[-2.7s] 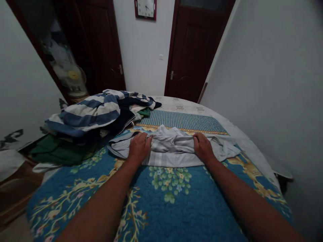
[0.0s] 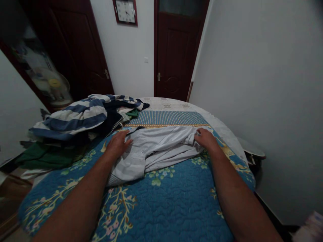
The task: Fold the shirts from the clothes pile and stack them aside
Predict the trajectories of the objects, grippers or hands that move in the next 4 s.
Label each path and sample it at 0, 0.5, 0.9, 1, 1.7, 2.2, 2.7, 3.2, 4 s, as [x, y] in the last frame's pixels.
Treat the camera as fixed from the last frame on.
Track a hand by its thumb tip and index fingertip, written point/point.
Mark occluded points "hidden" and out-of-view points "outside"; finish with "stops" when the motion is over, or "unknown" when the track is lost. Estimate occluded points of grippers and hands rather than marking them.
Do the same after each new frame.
light grey striped shirt: [159, 148] [161, 147] [154, 143] [155, 143] [159, 142] [156, 143] [161, 145] stops
left hand: [132, 139]/[131, 131] [146, 134]/[145, 131] [120, 124]/[118, 124] [121, 127]/[118, 125] [147, 161]/[147, 159] [148, 169]/[148, 169] [139, 171]/[139, 168] [114, 149]/[112, 151] [107, 142]/[111, 137]
right hand: [196, 136]/[196, 131] [191, 140]/[189, 131] [197, 138]/[196, 132] [198, 138]/[197, 132] [201, 133]/[197, 132] [178, 147]/[175, 145] [202, 136]/[204, 136] [214, 127]/[213, 126] [209, 127]/[211, 128]

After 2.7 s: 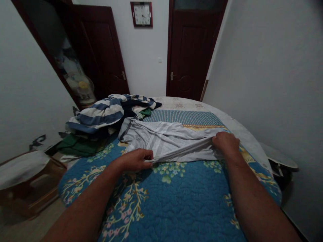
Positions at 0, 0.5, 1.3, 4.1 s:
light grey striped shirt: [172, 143] [171, 141] [170, 143] [174, 92]
left hand: [150, 166]/[150, 163] [129, 143]/[127, 145] [123, 137]/[127, 133] [129, 84]/[128, 87]
right hand: [216, 137]/[218, 138] [231, 129]/[230, 128] [224, 129]/[227, 129] [249, 79]/[247, 85]

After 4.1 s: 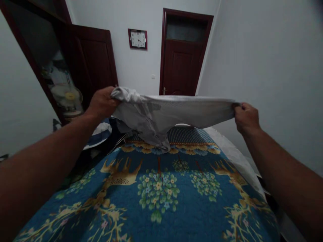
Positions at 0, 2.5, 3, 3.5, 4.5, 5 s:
light grey striped shirt: [167, 114] [174, 105] [170, 118] [170, 148] [168, 166] [162, 164]
right hand: [233, 105]/[232, 109] [217, 85]/[216, 86] [215, 124]/[214, 123] [225, 156]/[222, 154] [207, 163]/[202, 160] [187, 162]/[184, 158]

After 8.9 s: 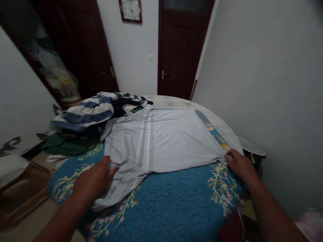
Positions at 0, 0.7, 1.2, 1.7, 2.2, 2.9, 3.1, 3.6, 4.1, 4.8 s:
left hand: [116, 167]/[109, 165] [97, 179]/[101, 178] [92, 190]/[97, 187] [102, 174]/[99, 178] [135, 136]/[136, 131] [134, 138]/[127, 130] [134, 138]/[128, 130] [138, 141]/[139, 132] [145, 148]/[145, 138] [123, 158]/[123, 147]

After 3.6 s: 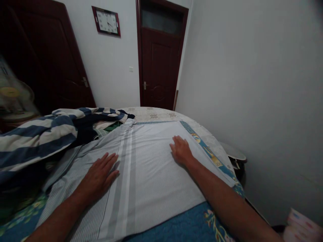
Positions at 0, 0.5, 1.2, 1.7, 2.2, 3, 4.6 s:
left hand: [116, 171]/[118, 157] [126, 181]/[126, 165] [93, 205]/[94, 184] [124, 210]/[128, 185] [123, 221]/[126, 194] [88, 203]/[85, 189] [114, 164]/[110, 155]
right hand: [172, 145]/[172, 139] [153, 169]/[155, 156] [194, 158]/[198, 151] [154, 187]/[156, 168] [175, 178]/[179, 163] [194, 164]/[196, 154] unknown

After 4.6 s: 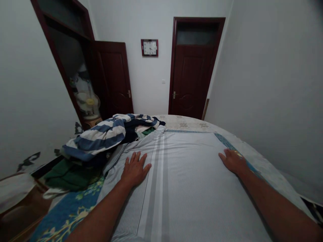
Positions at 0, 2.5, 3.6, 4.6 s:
light grey striped shirt: [179, 178] [181, 206] [180, 210] [185, 209]
left hand: [150, 164]/[146, 155] outside outside [100, 236]/[108, 234]

